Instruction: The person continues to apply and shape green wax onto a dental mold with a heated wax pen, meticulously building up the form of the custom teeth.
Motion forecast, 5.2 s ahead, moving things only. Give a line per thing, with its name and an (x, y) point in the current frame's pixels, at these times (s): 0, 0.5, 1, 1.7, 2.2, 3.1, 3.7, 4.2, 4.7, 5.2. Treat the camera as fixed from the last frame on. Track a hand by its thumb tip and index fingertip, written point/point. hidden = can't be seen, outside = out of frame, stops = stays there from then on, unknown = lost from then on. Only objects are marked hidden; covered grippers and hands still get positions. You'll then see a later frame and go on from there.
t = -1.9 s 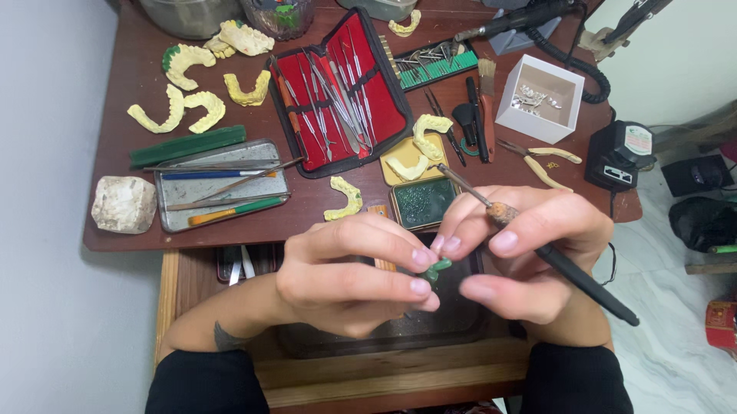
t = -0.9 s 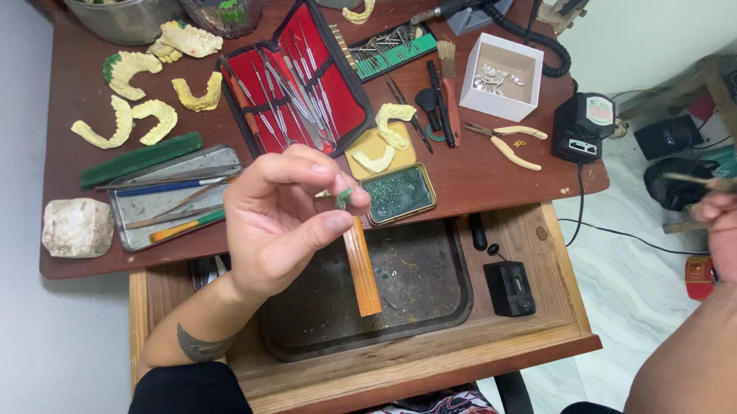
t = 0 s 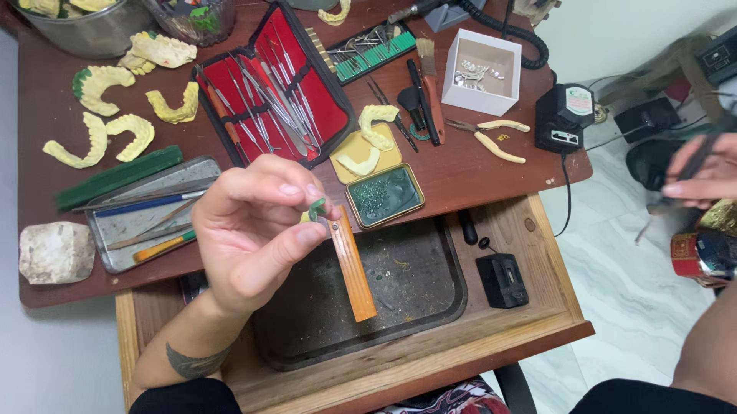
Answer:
small green wax teeth piece: (316, 209) (324, 205) (324, 208) (315, 206) (309, 201) (169, 187) (434, 387) (436, 391) (400, 327) (362, 260)
black heated wax pen: (684, 175) (604, 186) (593, 114) (572, 116) stops
tapered metal needle file: (173, 215) (173, 215) (173, 215) (173, 215) (173, 215) (173, 215) (173, 215) (173, 215) (173, 215) (288, 55)
left hand: (320, 233)/(289, 204) (326, 226)/(297, 200) (326, 229)/(297, 201) (318, 226)/(293, 194) (315, 222)/(291, 195) (202, 213)/(135, 157) (424, 410)/(447, 383) (428, 409)/(451, 389) (431, 402)/(454, 393) (370, 295)/(359, 241)
right hand: (670, 192)/(671, 179) (586, 196)/(589, 202) (563, 89)/(595, 127) (593, 49)/(622, 71) (449, 114)/(454, 107) (297, 125)/(330, 126) (271, 165)/(303, 153) (264, 138)/(325, 133) (216, 186)/(216, 184) (324, 92)/(321, 80)

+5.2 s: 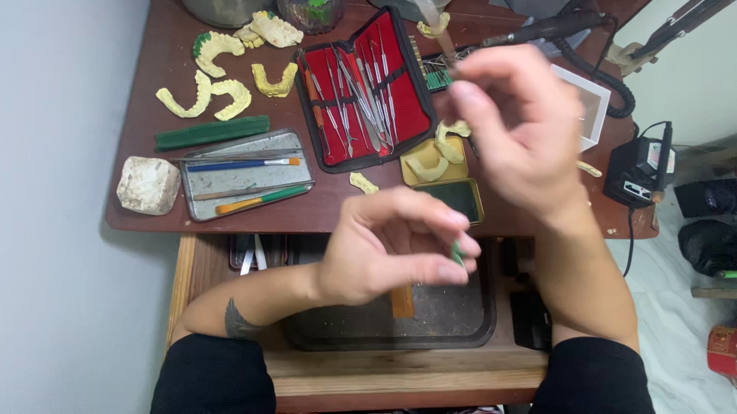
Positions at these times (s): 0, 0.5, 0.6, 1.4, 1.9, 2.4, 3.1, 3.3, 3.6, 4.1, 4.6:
small green wax teeth piece: (457, 253) (443, 261) (444, 260) (449, 279) (450, 282) (449, 279) (455, 280) (454, 276) stops
tapered metal needle file: (448, 53) (540, 253) (536, 258) (513, 276) (505, 276) (507, 276) (529, 277) (517, 277) (527, 276) (515, 274) (512, 273)
left hand: (455, 288)/(460, 234) (446, 290)/(442, 250) (447, 289)/(443, 249) (451, 291)/(439, 254) (456, 293)/(446, 256) (459, 297)/(450, 254) (458, 294)/(452, 248) (458, 293)/(453, 245) stops
right hand: (453, 93)/(454, 82) (556, 244)/(578, 229) (557, 246)/(578, 234) (561, 278)/(546, 256) (544, 267)/(543, 254) (552, 278)/(540, 260) (585, 301)/(555, 269) (575, 287)/(550, 264) (566, 301)/(558, 263) (562, 291)/(553, 261) (555, 284)/(556, 262)

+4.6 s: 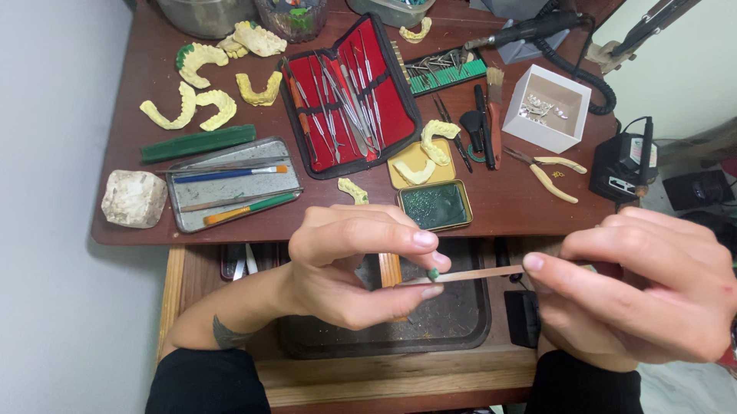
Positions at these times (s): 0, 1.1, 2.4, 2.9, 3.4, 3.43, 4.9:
tapered metal needle file: (495, 271) (541, 262) (529, 274) (516, 274) (498, 278) (500, 278) (521, 273)
left hand: (443, 288)/(431, 242) (421, 292)/(418, 264) (437, 300)/(413, 271) (441, 304)/(414, 277) (441, 306)/(418, 277) (442, 305)/(418, 277) (442, 297)/(416, 280)
right hand: (539, 281)/(538, 258) (577, 270)/(581, 241) (563, 270)/(569, 259) (555, 270)/(558, 257) (544, 286)/(543, 262) (541, 292)/(540, 264) (558, 290)/(555, 259)

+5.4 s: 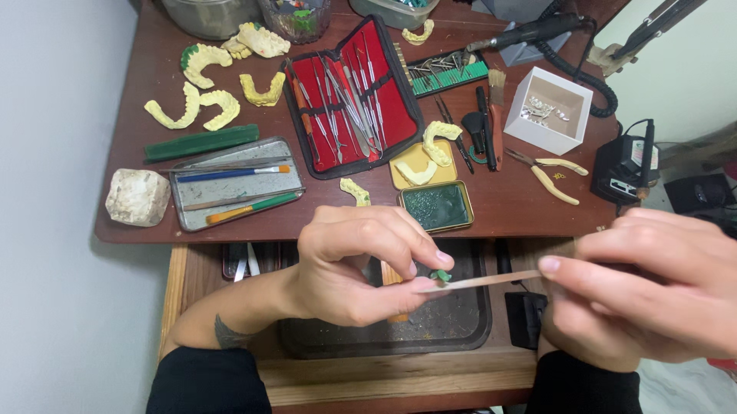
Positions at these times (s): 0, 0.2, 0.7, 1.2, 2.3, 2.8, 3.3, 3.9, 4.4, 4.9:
small green wax teeth piece: (441, 276) (435, 274) (425, 281) (425, 280) (415, 298) (416, 300) (416, 301) (419, 306) (416, 312) (417, 314)
tapered metal needle file: (512, 276) (548, 270) (520, 279) (513, 282) (518, 300) (518, 299) (524, 296) (522, 293) (544, 296) (537, 297)
left hand: (443, 287)/(411, 276) (443, 296)/(406, 271) (437, 306)/(400, 276) (432, 300)/(400, 267) (423, 292)/(410, 327) (419, 296)/(409, 326) (432, 289)/(411, 327) (419, 311)/(411, 334) (424, 318)/(393, 348) (440, 308)/(390, 350)
right hand: (550, 266)/(548, 259) (582, 269)/(589, 251) (553, 272)/(556, 261) (552, 267)/(555, 259) (558, 297)/(558, 281) (555, 294)/(552, 283) (559, 299)/(559, 279) (558, 292)/(557, 276) (583, 294)/(582, 273) (570, 298)/(570, 277)

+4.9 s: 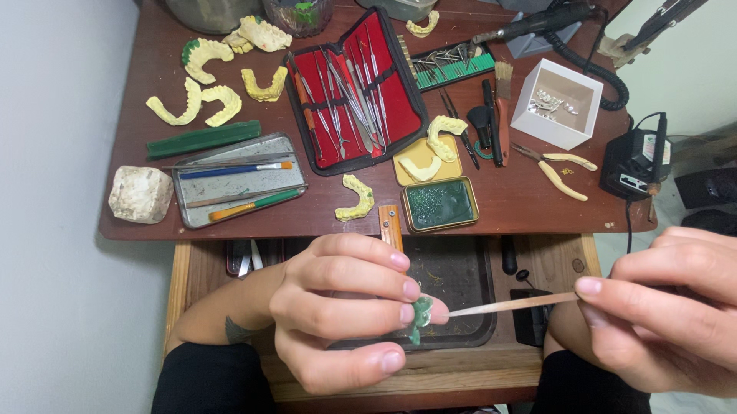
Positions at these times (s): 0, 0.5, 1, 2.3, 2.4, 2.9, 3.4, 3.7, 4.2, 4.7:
small green wax teeth piece: (419, 319) (428, 314) (430, 313) (418, 287) (419, 284) (422, 300) (421, 290) (426, 294) (427, 292) (428, 287)
tapered metal needle file: (545, 300) (535, 303) (533, 302) (540, 262) (544, 257) (529, 242) (528, 244) (527, 242) (519, 251) (513, 246)
left hand: (444, 312)/(391, 356) (394, 348)/(397, 355) (395, 347)/(400, 356) (423, 315)/(399, 284) (421, 315)/(401, 279) (406, 325)/(409, 284) (408, 312)/(415, 263) (413, 314)/(418, 277) (411, 313)/(421, 270) (410, 310)/(412, 256)
right hand: (580, 301)/(580, 280) (574, 306)/(574, 285) (572, 307)/(572, 284) (580, 268)/(583, 238) (581, 263)/(582, 233) (552, 232)/(560, 219) (555, 228)/(558, 215) (554, 237)/(555, 217) (549, 237)/(549, 225) (537, 230)/(538, 223)

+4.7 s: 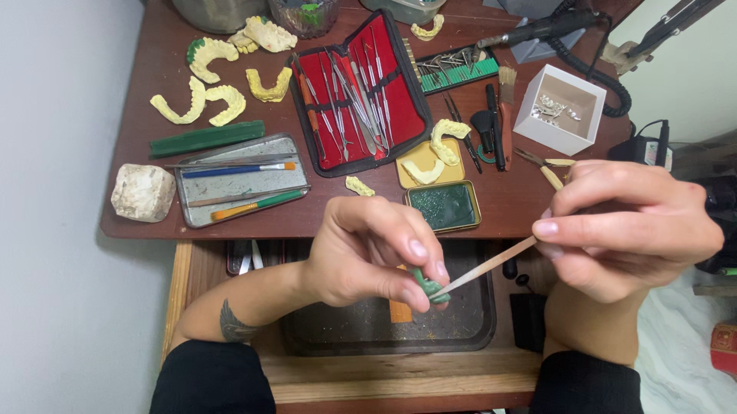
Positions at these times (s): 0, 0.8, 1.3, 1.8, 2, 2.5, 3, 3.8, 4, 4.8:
small green wax teeth piece: (432, 289) (429, 290) (429, 292) (429, 292) (426, 289) (425, 294) (432, 295) (440, 300) (439, 307) (453, 290)
tapered metal needle file: (516, 250) (507, 254) (535, 254) (523, 242) (523, 241) (519, 246) (525, 249) (532, 269) (565, 246) (645, 243)
left hand: (414, 310)/(416, 258) (416, 308)/(414, 264) (413, 310)/(409, 266) (411, 300)/(404, 266) (410, 296)/(403, 267) (414, 300)/(405, 278) (418, 302)/(421, 275) (427, 313)/(434, 276) (424, 324)/(433, 283) (451, 308)/(440, 283)
right hand: (540, 233)/(541, 227) (533, 242)/(534, 229) (564, 247)/(566, 223) (553, 230)/(558, 212) (554, 227)/(557, 211) (549, 234)/(550, 217) (554, 248)/(552, 226) (563, 252)/(560, 236) (594, 235)/(592, 215) (516, 261)/(557, 255)

